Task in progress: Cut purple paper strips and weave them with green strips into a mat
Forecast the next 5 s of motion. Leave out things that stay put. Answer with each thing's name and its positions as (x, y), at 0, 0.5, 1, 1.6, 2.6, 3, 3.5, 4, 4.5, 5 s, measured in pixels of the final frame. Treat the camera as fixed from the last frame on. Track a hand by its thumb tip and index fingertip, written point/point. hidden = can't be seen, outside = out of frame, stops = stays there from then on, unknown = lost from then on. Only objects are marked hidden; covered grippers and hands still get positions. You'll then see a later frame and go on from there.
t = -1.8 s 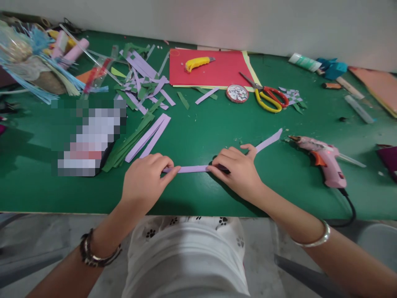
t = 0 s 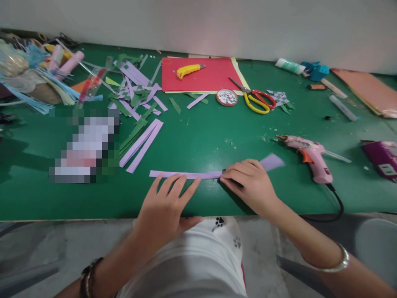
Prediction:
long purple paper strip: (214, 175) (215, 174) (217, 175) (214, 177) (212, 177) (211, 177) (211, 176) (210, 177) (210, 176) (190, 178)
left hand: (205, 215)/(198, 180) (210, 214)/(203, 178) (215, 179)/(213, 177) (208, 176)/(202, 180) (205, 174)/(199, 177) (203, 174)/(195, 179) (203, 174)/(195, 180) (202, 174)/(195, 180) (202, 174)/(195, 179) (231, 181)/(224, 182)
right hand: (221, 177)/(223, 181) (229, 174)/(231, 176) (225, 177)/(225, 179) (232, 173)/(235, 179) (228, 169)/(233, 178) (227, 169)/(232, 178) (242, 171)/(246, 180) (250, 171)/(253, 180) (249, 170)/(254, 179) (238, 174)/(239, 181)

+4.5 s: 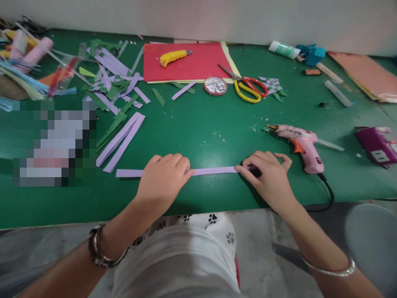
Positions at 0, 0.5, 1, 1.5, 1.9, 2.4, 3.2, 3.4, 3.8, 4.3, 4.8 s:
long purple paper strip: (197, 171) (175, 175) (178, 175) (178, 175) (177, 175) (177, 174) (177, 174) (176, 175) (173, 174) (179, 175) (184, 174)
left hand: (188, 169)/(180, 175) (219, 175)/(212, 177) (209, 172)/(201, 178) (208, 174)/(198, 177) (207, 171)/(198, 177) (194, 170)/(183, 177) (192, 171)/(182, 178) (192, 170)/(182, 178) (193, 171)/(183, 176) (179, 171)/(169, 179) (180, 171)/(171, 178)
right hand: (237, 163)/(243, 173) (225, 167)/(227, 175) (232, 168)/(237, 176) (230, 167)/(238, 175) (231, 168)/(238, 174) (231, 168)/(239, 175) (241, 166)/(247, 173) (244, 166)/(243, 160) (196, 208)/(194, 172) (196, 194)/(195, 171) (194, 170)/(198, 176)

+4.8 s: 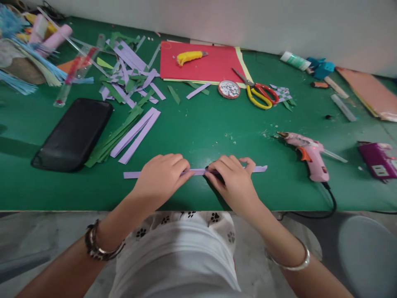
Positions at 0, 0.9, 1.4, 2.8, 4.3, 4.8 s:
left hand: (193, 169)/(183, 175) (151, 174)/(144, 177) (138, 173)/(145, 168) (215, 209)/(215, 174) (198, 212)/(192, 175) (151, 214)/(148, 173)
right hand: (206, 169)/(209, 174) (207, 167)/(214, 174) (208, 166)/(214, 174) (220, 164)/(227, 173) (240, 161)/(245, 172) (241, 161)/(246, 172)

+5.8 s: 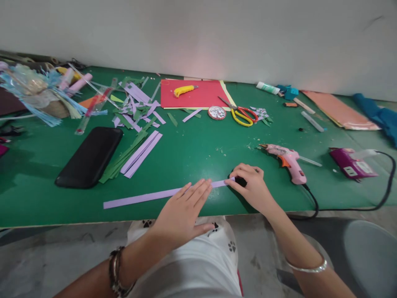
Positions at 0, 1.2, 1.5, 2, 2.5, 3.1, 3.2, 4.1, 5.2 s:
long purple paper strip: (175, 192) (176, 191) (176, 192) (172, 194) (169, 190) (192, 181) (192, 181) (158, 178) (191, 150)
left hand: (215, 226)/(212, 187) (183, 234)/(187, 190) (147, 239)/(154, 198) (114, 236)/(121, 202) (184, 195)/(186, 180) (192, 184)/(181, 210) (192, 183)/(182, 209) (182, 174)/(183, 181) (94, 136)/(91, 148)
right hand: (225, 177)/(229, 183) (226, 208)/(220, 181) (226, 208)/(221, 181) (223, 202)/(217, 182) (215, 179)/(214, 185) (194, 181)/(200, 187) (196, 179)/(200, 186) (194, 176)/(202, 182) (246, 151)/(255, 167)

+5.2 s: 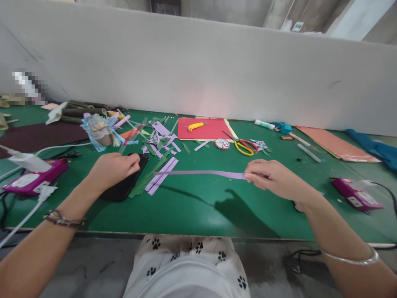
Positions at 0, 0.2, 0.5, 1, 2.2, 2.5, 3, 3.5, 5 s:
long purple paper strip: (205, 172) (209, 178) (203, 189) (210, 191) (178, 188) (197, 180) (187, 184) (194, 193) (212, 170)
left hand: (137, 160)/(132, 169) (167, 167)/(174, 154) (200, 190)/(195, 204) (207, 193)/(200, 212) (200, 189)/(192, 195) (165, 170)/(157, 179) (205, 193)/(199, 184) (204, 189)/(195, 200) (137, 154)/(129, 165)
right hand: (244, 174)/(253, 187) (234, 179)/(237, 189) (234, 178)/(231, 185) (217, 186)/(218, 195) (208, 193)/(212, 205) (232, 184)/(240, 197) (215, 186)/(218, 194) (220, 185)/(220, 192) (248, 183)/(252, 194)

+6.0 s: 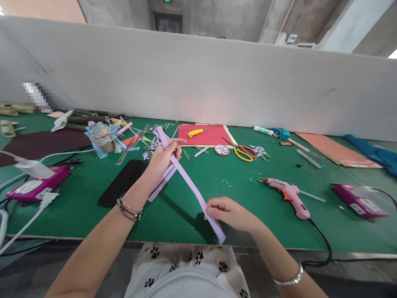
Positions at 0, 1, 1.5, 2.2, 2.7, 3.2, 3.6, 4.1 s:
long purple paper strip: (190, 184) (208, 224) (210, 227) (205, 228) (205, 225) (207, 219) (209, 212) (208, 211)
left hand: (178, 143)/(185, 144) (206, 164)/(208, 172) (205, 156)/(202, 166) (203, 157)/(202, 168) (204, 160)/(200, 170) (205, 162)/(204, 173) (199, 158)/(197, 170) (203, 162)/(203, 172)
right hand: (204, 210)/(208, 219) (205, 156)/(208, 161) (205, 159)/(209, 166) (206, 160)/(208, 168) (202, 160)/(208, 171) (204, 159)/(209, 171) (200, 161)/(205, 173) (201, 160)/(206, 171)

